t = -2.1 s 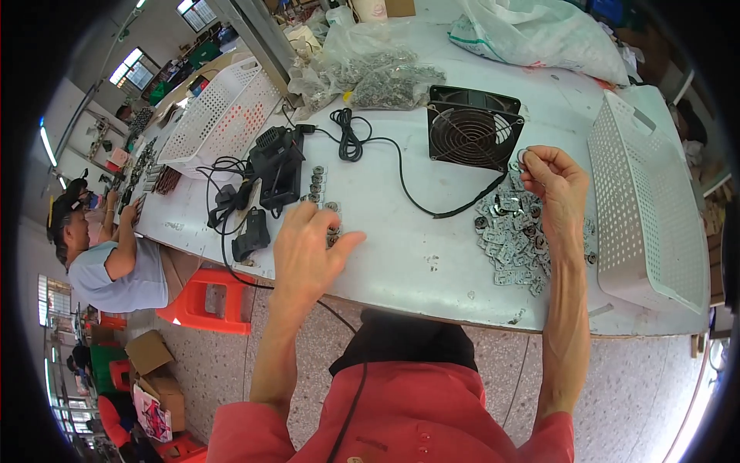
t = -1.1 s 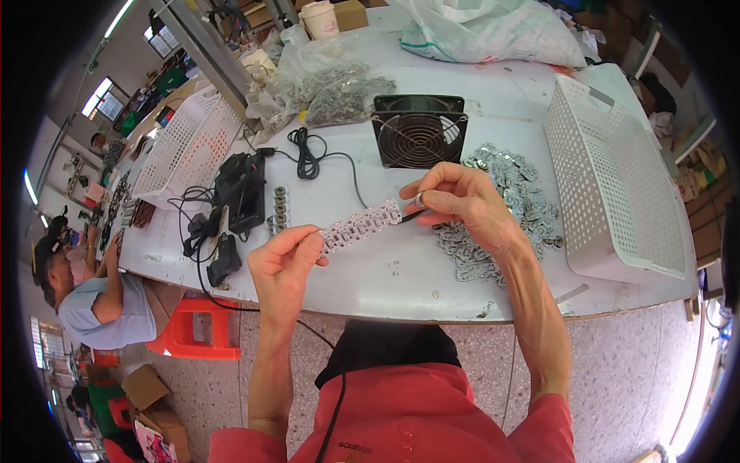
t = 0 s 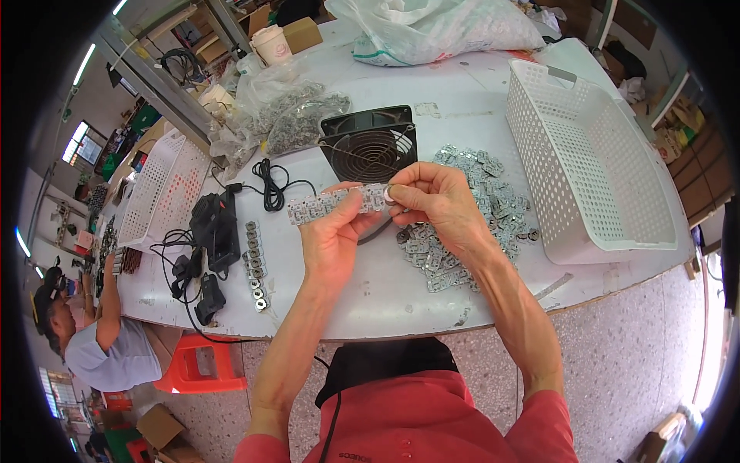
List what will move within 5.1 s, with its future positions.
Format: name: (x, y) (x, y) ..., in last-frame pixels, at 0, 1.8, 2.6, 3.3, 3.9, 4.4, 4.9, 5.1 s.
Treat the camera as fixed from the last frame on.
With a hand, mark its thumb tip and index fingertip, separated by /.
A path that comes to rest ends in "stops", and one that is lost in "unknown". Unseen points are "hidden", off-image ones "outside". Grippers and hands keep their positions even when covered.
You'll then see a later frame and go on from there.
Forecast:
strip of small silver plates: (335, 204) (347, 201) (354, 200) (351, 197) (354, 199) (351, 199) (393, 201) (365, 189)
small round silver disc: (390, 193) hidden hidden hidden hidden hidden (439, 151) (421, 167)
left hand: (348, 193)/(355, 184) (362, 196)/(370, 185) (374, 197)/(376, 190) (370, 193)/(373, 186) (371, 196)/(376, 189) (373, 195)/(377, 192) (413, 212)/(408, 207) (392, 192)/(393, 188)
right hand: (395, 190)/(392, 187) (399, 186)/(393, 185) (398, 188)/(394, 186) (400, 187)/(396, 183) (400, 188)/(394, 184) (396, 192)/(393, 186) (440, 153)/(437, 152) (424, 163)/(422, 162)

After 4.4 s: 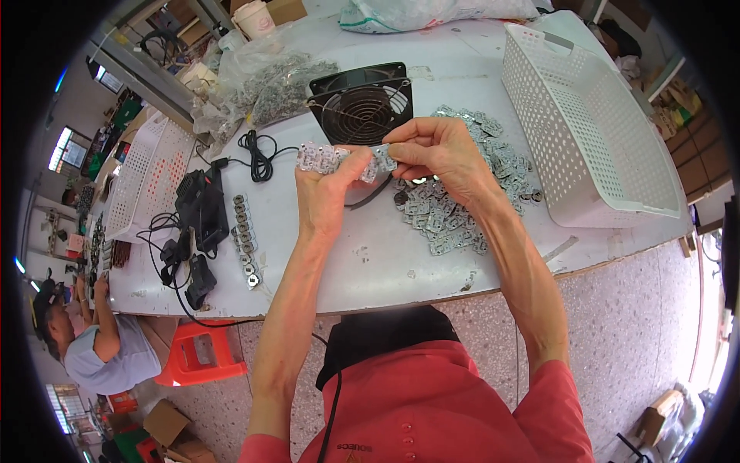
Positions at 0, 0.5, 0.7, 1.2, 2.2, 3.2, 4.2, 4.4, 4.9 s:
strip of small silver plates: (343, 160) (386, 161) (357, 149) (344, 146) (352, 150) (359, 151) (359, 149) (357, 150) (352, 156)
small round silver disc: hidden (436, 108) (417, 124) (395, 147) hidden hidden hidden hidden hidden
left hand: (367, 155)/(370, 153) (411, 172)/(404, 167) (387, 151)/(387, 148) (362, 142)/(369, 137) (358, 144)/(363, 137) (373, 154)/(370, 145) (369, 150)/(369, 142) (367, 149)/(368, 141) (359, 146)/(361, 145)
right hand: (392, 150)/(388, 145) (437, 109)/(434, 110) (421, 119)/(418, 119) (399, 144)/(397, 141) (397, 145)/(394, 142) (401, 148)/(396, 147) stops

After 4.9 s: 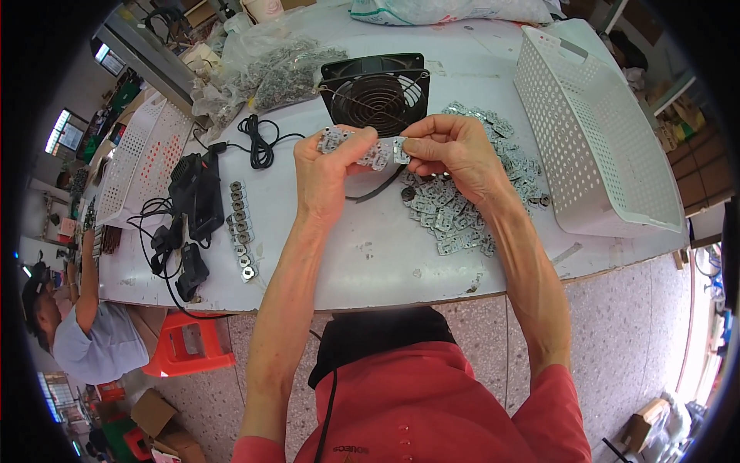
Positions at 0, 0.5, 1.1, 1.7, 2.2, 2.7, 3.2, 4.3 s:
strip of small silver plates: (362, 147) (377, 160) (371, 138) (375, 143) (379, 141) (379, 138) (382, 146) (380, 145)
small round silver disc: hidden (433, 121) (416, 136) hidden hidden hidden hidden hidden
left hand: (370, 136)/(372, 136) (401, 154)/(401, 155) (377, 131)/(382, 129) (382, 136)/(387, 136) (387, 135)/(390, 133) (381, 133)/(391, 130) (392, 144)/(397, 132) (393, 141)/(393, 134)
right hand: (408, 145)/(405, 141) (431, 123)/(432, 124) (420, 134)/(419, 129) (413, 145)/(410, 136) (415, 141)/(412, 134) (416, 137)/(411, 133) (416, 142)/(414, 139) (412, 143)/(408, 138)

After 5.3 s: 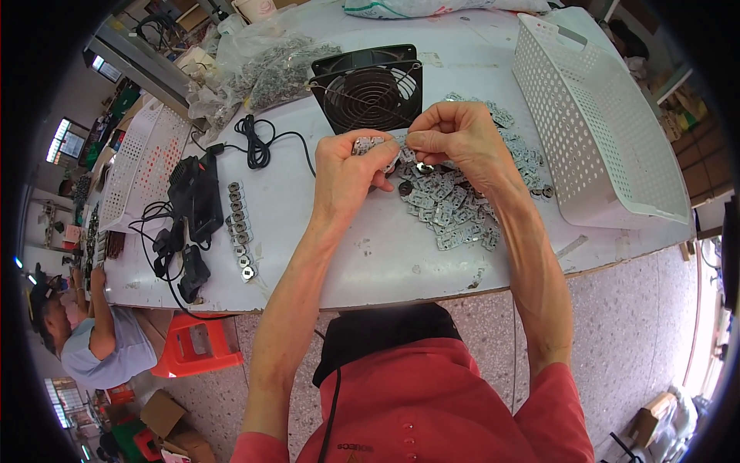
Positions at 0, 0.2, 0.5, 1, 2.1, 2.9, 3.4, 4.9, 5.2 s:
strip of small silver plates: (376, 149) (375, 153) (408, 159) (375, 141) (374, 145) (378, 143) (379, 144) stops
small round silver disc: (408, 140) (410, 136) (423, 108) (406, 135) hidden hidden hidden hidden hidden
left hand: (395, 144)/(396, 146) (395, 150)/(396, 151) (422, 161)/(423, 154) (384, 137)/(389, 124) (385, 141)/(387, 132) (388, 140)/(396, 127) (388, 141)/(395, 131) (402, 158)/(403, 128) (404, 156)/(405, 128)
right hand: (412, 139)/(413, 137) (414, 132)/(415, 130) (430, 105)/(430, 101) (413, 129)/(410, 129) (402, 138)/(401, 133) (409, 136)/(407, 133) (408, 137)/(406, 134) (412, 133)/(411, 132) (415, 131)/(414, 130)

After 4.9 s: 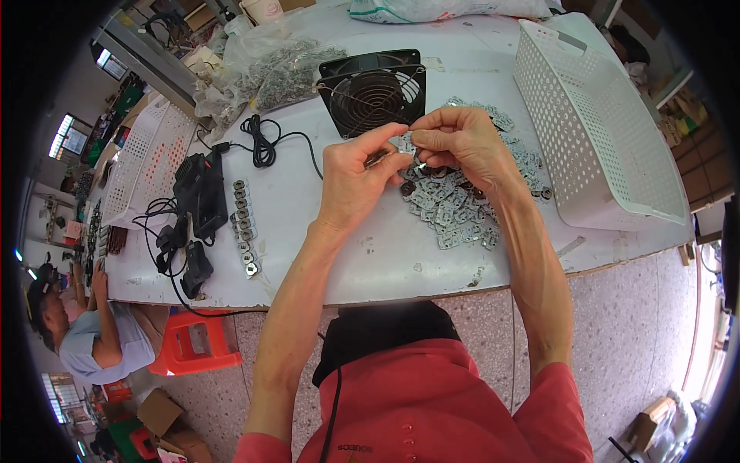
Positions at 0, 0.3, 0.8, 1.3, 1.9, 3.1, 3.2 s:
strip of small silver plates: (384, 152) (383, 151) (412, 160) (387, 166) (394, 196) (363, 149) (364, 148)
small round silver disc: hidden hidden (441, 108) (424, 115) (417, 119) (409, 133) (407, 133)
left hand: (405, 160)/(406, 131) (406, 158)/(408, 130) (420, 164)/(422, 133) (380, 112)/(406, 117) (385, 205)/(394, 183) (372, 158)/(369, 137) (372, 156)/(370, 136)
right hand: (414, 135)/(413, 134) (418, 134)/(416, 133) (445, 106)/(442, 105) (432, 112)/(429, 108) (423, 117)/(420, 112) (413, 129)/(411, 126) (412, 130)/(409, 127)

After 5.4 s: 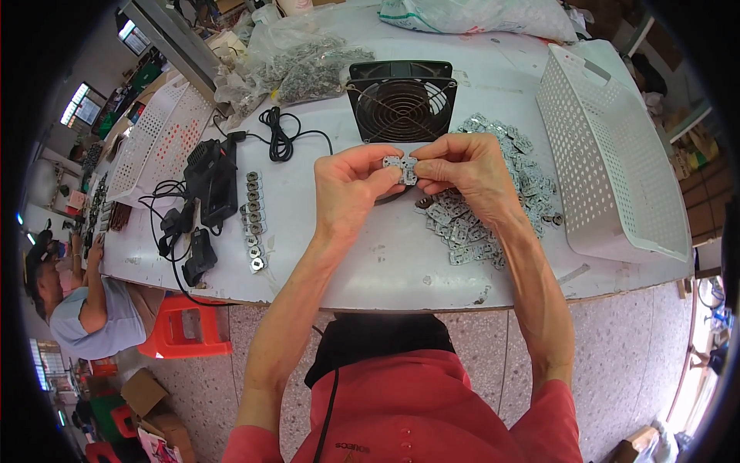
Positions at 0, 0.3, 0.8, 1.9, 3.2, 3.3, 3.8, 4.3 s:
strip of small silver plates: (399, 169) (402, 170) (406, 158) (416, 162) (411, 155) (413, 155) (416, 162) (415, 166)
left hand: (398, 171)/(401, 155) (397, 167)/(401, 153) (400, 156)/(404, 144) (410, 161)/(412, 152) (400, 153)/(404, 139) (401, 154)/(405, 142) (405, 162)/(409, 153) (418, 152)/(418, 151)
right hand: (420, 166)/(416, 159) (418, 164)/(414, 159) (425, 153)/(420, 150) (428, 155)/(424, 152) (427, 153)/(422, 147) (427, 152)/(422, 147) (426, 158)/(423, 152) (430, 151)/(426, 146)

